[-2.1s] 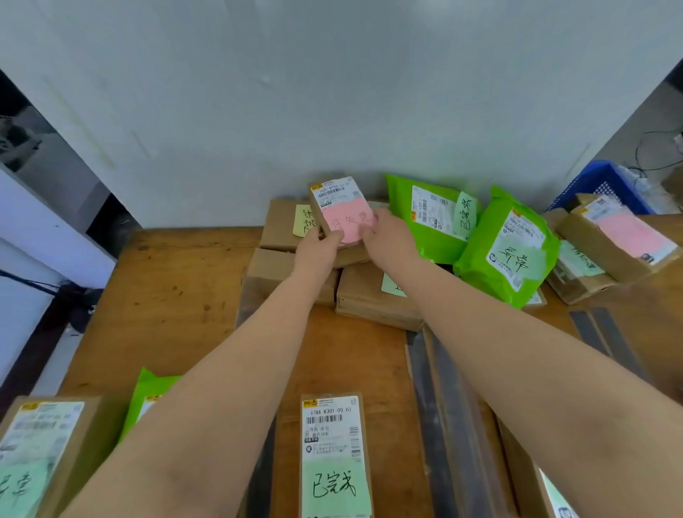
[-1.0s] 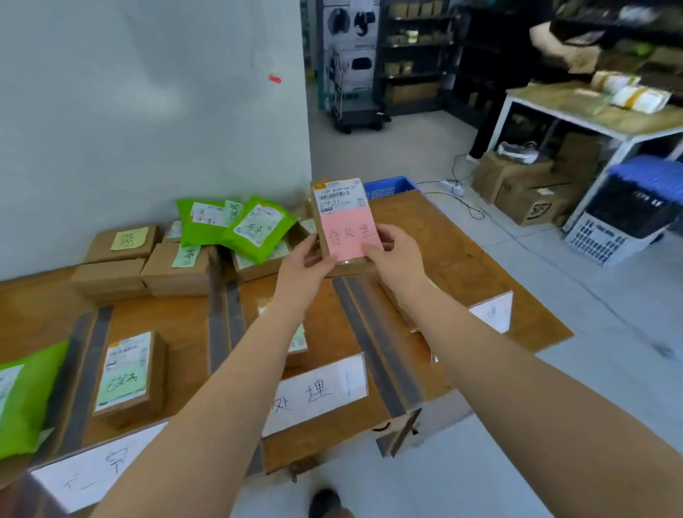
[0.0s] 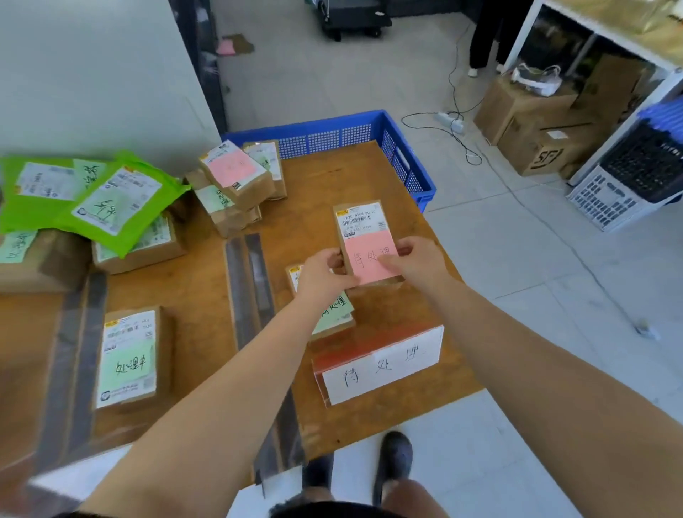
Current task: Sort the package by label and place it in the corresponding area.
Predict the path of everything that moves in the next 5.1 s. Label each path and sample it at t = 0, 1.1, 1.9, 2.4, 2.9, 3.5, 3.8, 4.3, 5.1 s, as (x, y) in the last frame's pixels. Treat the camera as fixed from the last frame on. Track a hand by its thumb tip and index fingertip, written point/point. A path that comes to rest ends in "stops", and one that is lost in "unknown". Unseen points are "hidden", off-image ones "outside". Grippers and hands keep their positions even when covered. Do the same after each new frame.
small cardboard box with pink note: (367, 242) (366, 272) stops
cardboard box with pink note: (236, 173) (236, 173) (231, 168) (305, 137) (424, 220) (431, 256) (426, 251) stops
left hand: (360, 278)/(345, 252) (265, 203)/(245, 196) (224, 180)/(223, 181) (298, 157)/(279, 149) (412, 247)/(395, 237) (398, 261)/(382, 249) (361, 235)/(346, 224) (271, 167)/(262, 161) (257, 164)/(253, 158)
right hand: (378, 255)/(392, 245) (298, 193)/(301, 171) (242, 166)/(249, 156) (319, 154)/(324, 134) (428, 236)/(427, 214) (422, 263)/(424, 240) (396, 226)/(397, 206) (287, 161)/(297, 152) (279, 163)/(279, 163)

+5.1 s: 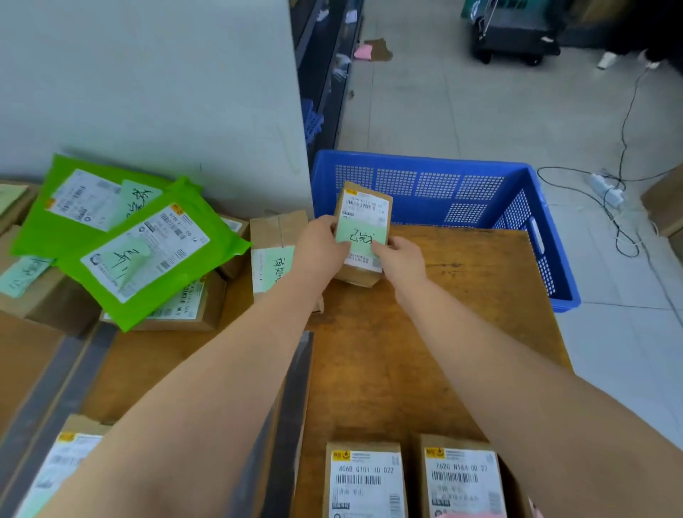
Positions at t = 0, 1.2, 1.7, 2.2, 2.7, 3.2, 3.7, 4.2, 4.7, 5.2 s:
small cardboard box with green 已完成 note: (362, 232) hidden hidden outside outside outside outside stops

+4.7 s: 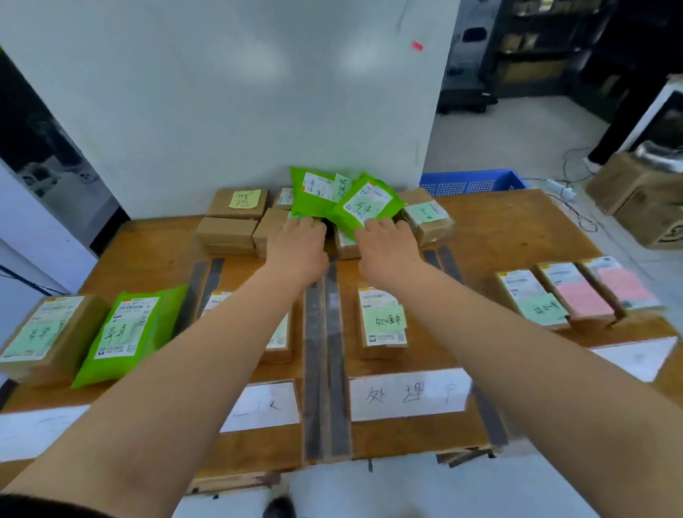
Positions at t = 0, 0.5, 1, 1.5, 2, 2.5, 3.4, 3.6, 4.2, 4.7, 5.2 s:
long cardboard box with green 待处理 note: (425, 216) (425, 216) (425, 216) (424, 210) (453, 165) (565, 139) (583, 213) (548, 214) (521, 244) stops
left hand: (319, 246)/(317, 230) (432, 232)/(423, 213) (430, 214)/(424, 205) (424, 221)/(411, 218) (444, 186)/(440, 171) (544, 170)/(521, 151) (545, 208)/(523, 208) (518, 210)/(497, 211) (501, 248)/(485, 249) (481, 197)/(454, 180) (373, 210)/(353, 196)
right hand: (366, 251)/(361, 232) (468, 229)/(463, 209) (450, 202)/(449, 191) (432, 214)/(440, 211) (460, 178)/(462, 175) (568, 163)/(580, 141) (605, 209)/(607, 208) (561, 212)/(560, 220) (533, 245)/(536, 240) (508, 202)/(496, 181) (405, 209)/(406, 211)

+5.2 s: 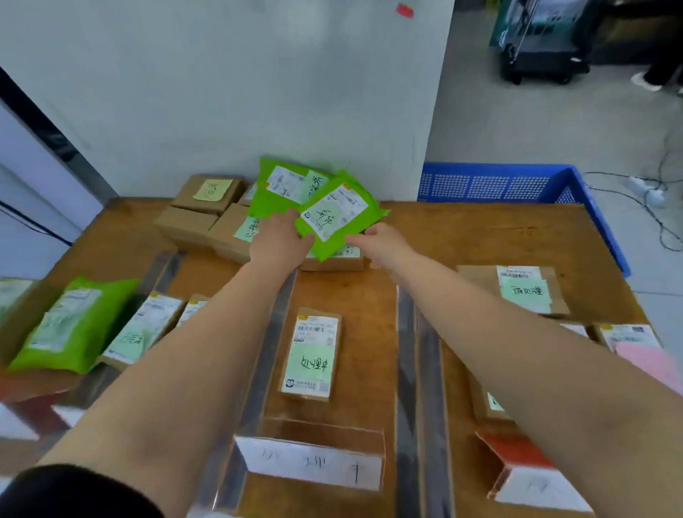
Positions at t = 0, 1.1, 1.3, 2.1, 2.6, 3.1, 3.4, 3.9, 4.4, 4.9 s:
green mailer bag with 异常 note: (335, 213) (343, 230) (330, 234) (22, 373) outside outside outside (83, 227) (120, 258) (91, 254)
left hand: (310, 232)/(294, 209) (311, 228)/(301, 214) (295, 241)/(282, 224) outside outside outside outside outside/(2, 221) (53, 261)/(61, 251) (23, 234)/(34, 218)
right hand: (344, 237)/(357, 234) (334, 238)/(352, 227) (325, 244)/(346, 229) outside outside outside outside (22, 230)/(47, 219) (71, 260)/(94, 250) (47, 241)/(76, 223)

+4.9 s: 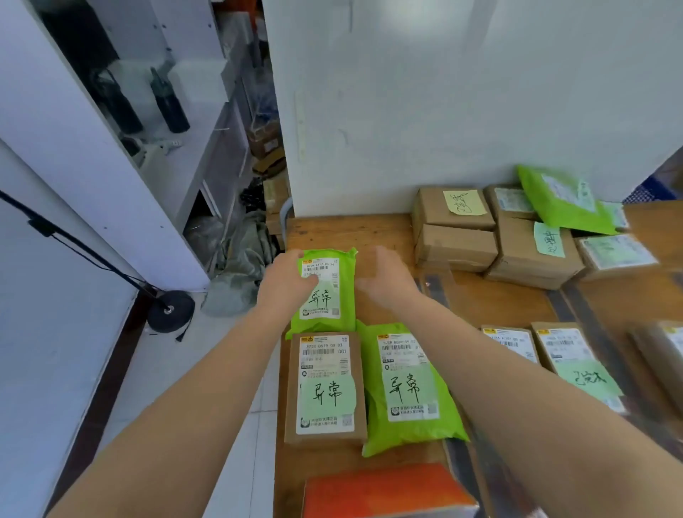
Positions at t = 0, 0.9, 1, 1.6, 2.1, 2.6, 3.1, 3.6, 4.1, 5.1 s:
green mailer bag with 已完成 note: (566, 199) (566, 199) (566, 199) (572, 198) (542, 206) (563, 187) (623, 158) (564, 287) (533, 358) (544, 369)
left hand: (316, 274)/(303, 252) outside outside (592, 222)/(569, 208) (557, 210)/(537, 199) (569, 186)/(547, 169) (645, 212)/(608, 193) (580, 322)/(538, 300) (522, 378)/(492, 364) outside
right hand: (358, 280)/(372, 253) outside outside (640, 221)/(632, 200) (581, 199)/(573, 178) (605, 191)/(598, 178) outside/(670, 162) (608, 304)/(601, 287) (568, 379)/(558, 362) outside

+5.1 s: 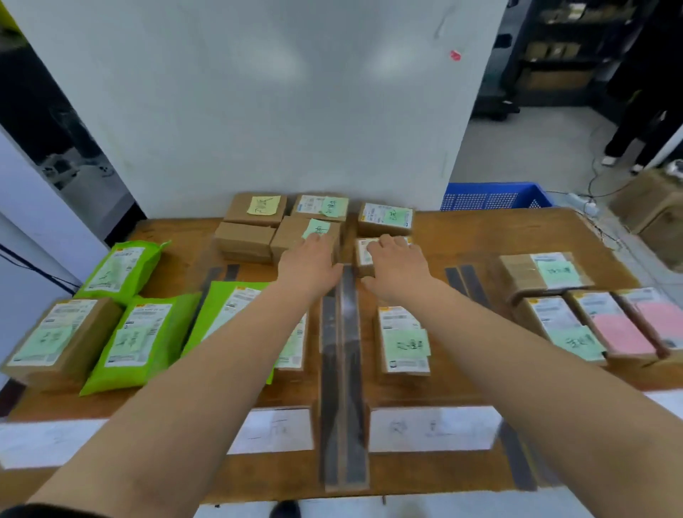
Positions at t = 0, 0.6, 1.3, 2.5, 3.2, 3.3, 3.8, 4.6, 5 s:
small cardboard box with green 异常 note: (369, 252) (369, 252) (395, 248) (260, 300) outside outside outside (143, 250) (162, 259)
left hand: (339, 259)/(328, 232) (394, 256)/(382, 239) (381, 253)/(364, 235) (222, 332)/(214, 320) outside outside outside (127, 259)/(133, 249) (146, 272)/(154, 264)
right hand: (362, 270)/(371, 244) (416, 261)/(422, 243) (401, 252)/(415, 253) (281, 284)/(288, 261) outside outside outside/(16, 281) (162, 250)/(166, 249) (176, 268)/(186, 264)

